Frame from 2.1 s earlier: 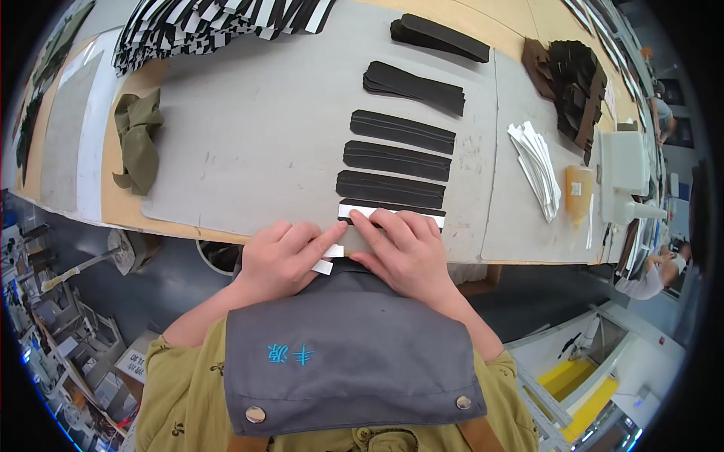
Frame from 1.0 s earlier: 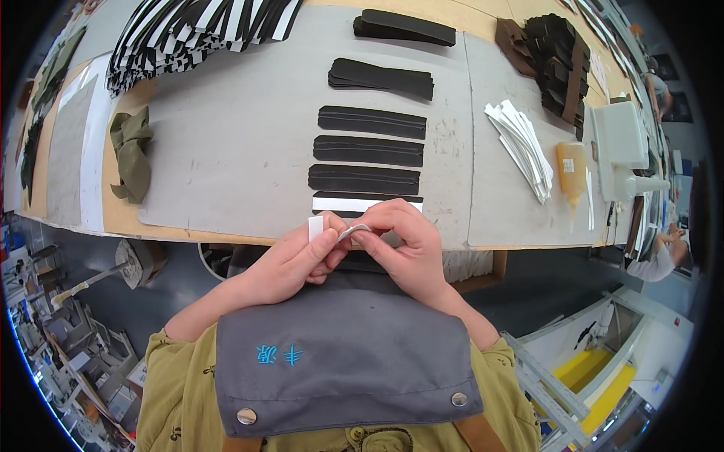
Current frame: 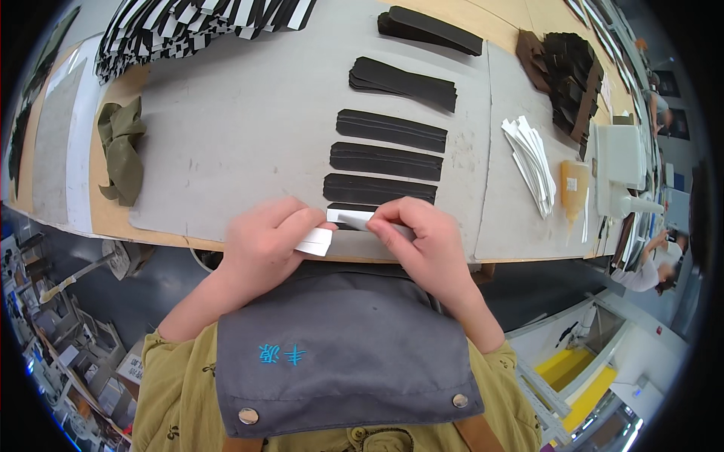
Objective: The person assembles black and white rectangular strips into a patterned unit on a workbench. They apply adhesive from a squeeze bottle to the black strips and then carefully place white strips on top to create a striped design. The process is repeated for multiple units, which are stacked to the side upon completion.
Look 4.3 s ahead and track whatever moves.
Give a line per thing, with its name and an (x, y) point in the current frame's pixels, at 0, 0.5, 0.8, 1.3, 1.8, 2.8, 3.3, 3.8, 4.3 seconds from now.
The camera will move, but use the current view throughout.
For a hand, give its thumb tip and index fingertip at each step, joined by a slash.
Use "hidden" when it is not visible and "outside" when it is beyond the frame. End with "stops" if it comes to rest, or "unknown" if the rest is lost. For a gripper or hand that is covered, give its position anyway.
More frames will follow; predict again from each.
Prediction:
narrow white strip: (368, 219) (355, 193) (354, 193) (353, 192) (353, 193) (376, 195) stops
narrow white strip: (316, 241) (318, 236) (319, 235) (318, 235) (319, 234) (310, 226) (340, 244) (384, 224) (384, 223)
narrow white strip: (313, 246) (316, 242) (316, 242) (316, 242) (317, 241) (308, 232) (337, 250) hidden hidden
left hand: (315, 229)/(318, 222) (315, 221)/(330, 203) (318, 222)/(328, 204) (317, 222)/(327, 204) (309, 225)/(330, 201) (296, 220)/(325, 194) (324, 232)/(358, 211) (376, 229)/(404, 197) (378, 230)/(404, 196)
right hand: (371, 226)/(379, 224) (354, 190)/(369, 193) (354, 189)/(368, 192) (355, 190)/(370, 194) (355, 190)/(367, 190) (400, 193)/(415, 197) (440, 204)/(458, 204) (411, 231)/(431, 205) (405, 235)/(422, 211)

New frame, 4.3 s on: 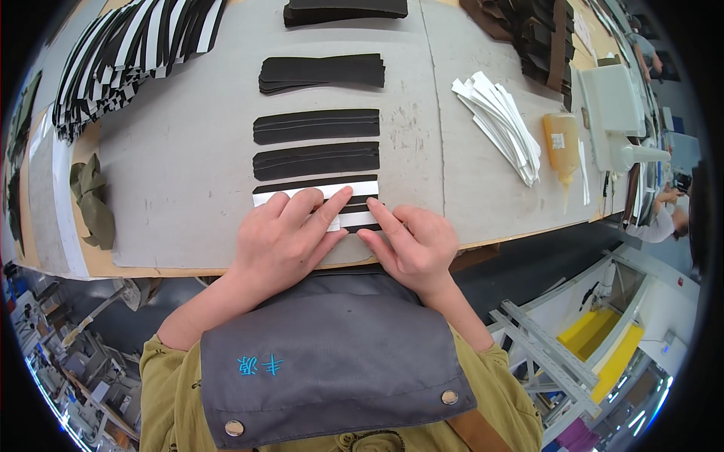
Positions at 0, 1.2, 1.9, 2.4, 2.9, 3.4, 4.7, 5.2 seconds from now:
narrow white strip: (334, 224) (231, 243) (288, 263) (298, 279) (287, 232) (302, 180) (318, 164) (318, 164)
narrow white strip: hidden (232, 250) (282, 279) (262, 266) (266, 250) (269, 217) hidden hidden
left hand: (332, 231)/(347, 192) (255, 244)/(237, 199) (294, 240)/(329, 255) (262, 229)/(285, 241) (297, 250)/(301, 238) (256, 226)/(267, 191) (263, 211)/(266, 176) (259, 212)/(264, 175)
right hand: (363, 232)/(373, 203) (367, 226)/(379, 188) (311, 243)/(310, 227) (334, 253)/(334, 243) (309, 249)/(307, 228) (298, 177)/(307, 173) (339, 161)/(355, 162) (341, 160)/(358, 161)

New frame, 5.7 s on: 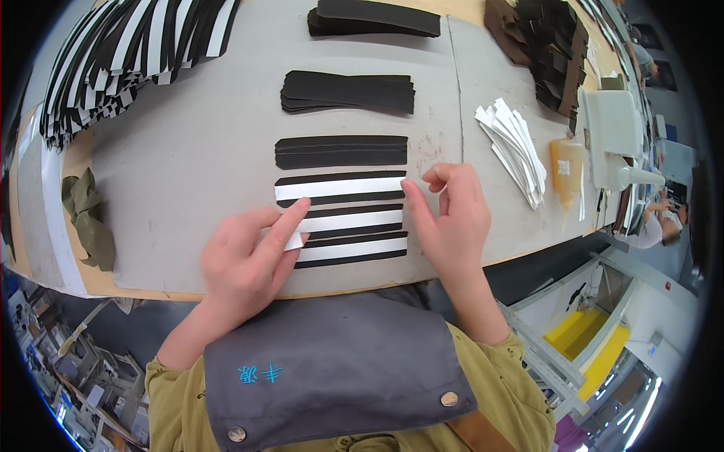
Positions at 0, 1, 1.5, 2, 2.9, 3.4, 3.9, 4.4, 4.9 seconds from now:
narrow white strip: (294, 241) hidden hidden (254, 253) (326, 256) (333, 238) (317, 156) stops
left hand: (293, 237)/(304, 204) (341, 238)/(347, 196) (296, 258)/(288, 211) (269, 256)/(262, 212) (271, 234)/(299, 222) (295, 237)/(302, 227) (280, 197)/(287, 172) (280, 197)/(287, 172) (276, 195)/(286, 161)
right hand: (406, 185)/(426, 180) (382, 225)/(396, 187) (318, 250)/(313, 195) (315, 240)/(306, 194) (319, 260)/(318, 258) (343, 236)/(342, 250) (309, 155)/(327, 159) stops

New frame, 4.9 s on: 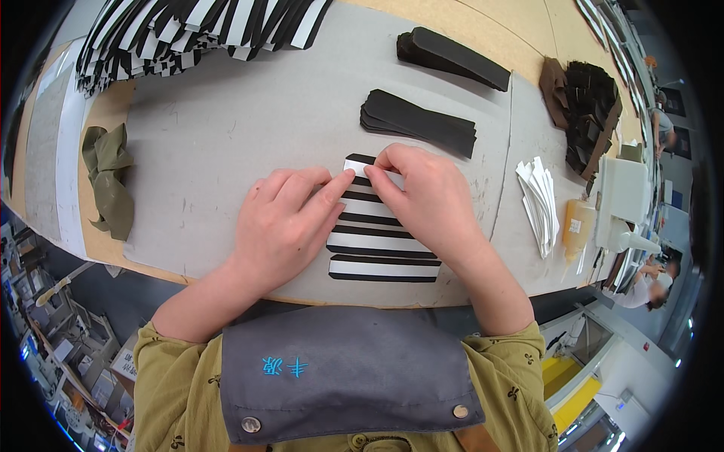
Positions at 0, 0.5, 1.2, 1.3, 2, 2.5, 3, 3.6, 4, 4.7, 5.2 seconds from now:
narrow white strip: (371, 172) (397, 177) (403, 177) (405, 178) stops
left hand: (328, 203)/(350, 174) (327, 200)/(346, 173) (323, 201)/(345, 171) (319, 203)/(343, 171) (391, 194)/(427, 175) (399, 204)/(433, 187) (346, 206)/(370, 177) (323, 217)/(341, 179) (322, 214)/(340, 177) (371, 225)/(384, 158) (415, 253)/(424, 181)
right hand: (372, 171)/(387, 176) (408, 178)/(422, 183) (423, 180)/(443, 180) (437, 175)/(461, 173) (433, 225)/(445, 201) (430, 225)/(447, 198) (429, 222)/(448, 191) (352, 224)/(372, 166) (363, 213)/(371, 169) (452, 228)/(489, 194) (470, 238)/(498, 210)

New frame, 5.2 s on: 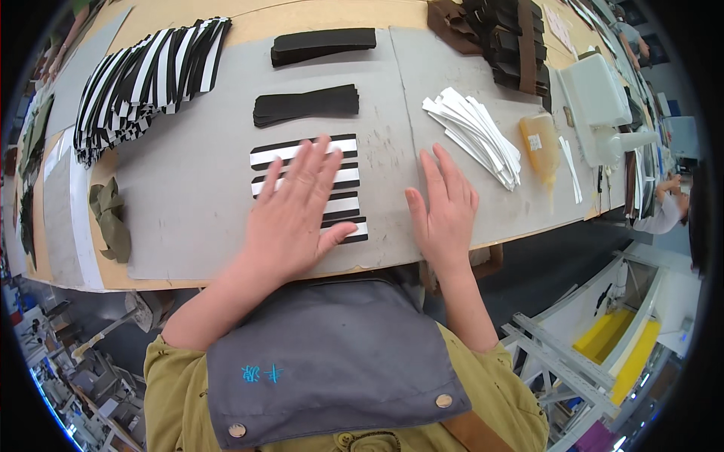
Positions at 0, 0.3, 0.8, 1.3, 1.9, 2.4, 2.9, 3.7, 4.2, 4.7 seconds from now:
black strip with white stripe: (352, 231) (352, 231) (326, 241) (327, 246) (321, 196) (320, 171) (307, 158) hidden hidden hidden
black rectangular strip: (340, 206) (340, 206) (340, 206) (340, 206) (326, 202) (320, 171) (298, 159) hidden hidden hidden
black rectangular strip: (342, 176) (342, 176) (342, 176) (342, 176) (326, 197) (320, 167) (294, 157) hidden hidden hidden
black rectangular strip: (301, 150) (301, 150) (301, 150) (301, 150) (301, 150) (315, 147) (310, 145) hidden hidden hidden
narrow white strip: (342, 176) (342, 176) (342, 176) (342, 176) (326, 197) hidden hidden hidden hidden hidden
narrow white strip: (296, 151) (296, 151) (296, 151) (296, 151) (296, 151) (318, 147) hidden hidden hidden hidden
left hand: (349, 221)/(329, 152) (352, 234)/(336, 163) (311, 241)/(313, 215) (307, 243)/(308, 225) (300, 204)/(299, 185) (302, 180)/(304, 158) (302, 157)/(303, 136) (295, 123)/(297, 82) (290, 122)/(297, 107) (292, 123)/(294, 113)

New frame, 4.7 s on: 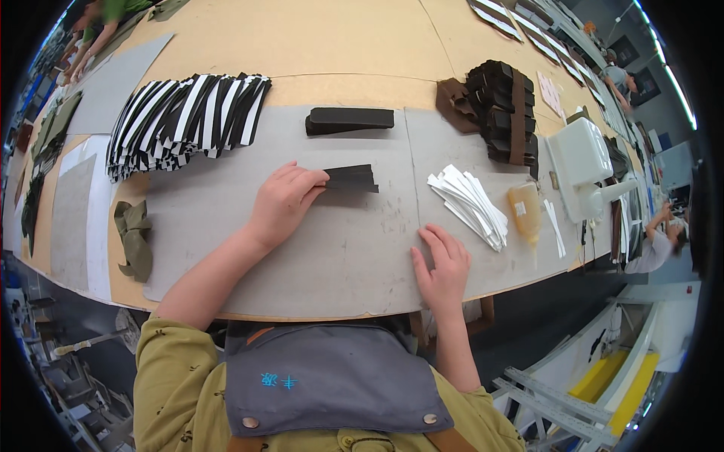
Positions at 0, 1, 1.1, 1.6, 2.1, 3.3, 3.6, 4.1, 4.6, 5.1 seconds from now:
black rectangular strip: (334, 175) (321, 274) (324, 275) (326, 275) (326, 275) (326, 275) (326, 275) (322, 277) (328, 277) (327, 279)
black rectangular strip: hidden (329, 180) (328, 180) (329, 181) (324, 220) (327, 249) stops
black rectangular strip: hidden hidden hidden (330, 184) (327, 223) (325, 223) (325, 223) (323, 227) stops
left hand: (319, 187)/(323, 179) (294, 288)/(308, 272) (296, 288)/(311, 273) (296, 287)/(310, 273) (296, 232)/(301, 218) (290, 259)/(305, 245) (291, 268)/(295, 235) (302, 297)/(295, 240) (323, 330)/(322, 281) (301, 200)/(307, 172)
right hand: (415, 252)/(424, 232) (366, 195)/(357, 180) (367, 197)/(359, 185) (367, 202)/(362, 195) (362, 231)/(353, 225) (365, 256)/(354, 250) (366, 260)/(356, 252) (354, 269)/(352, 225) (354, 273)/(353, 227) (365, 195)/(361, 170)

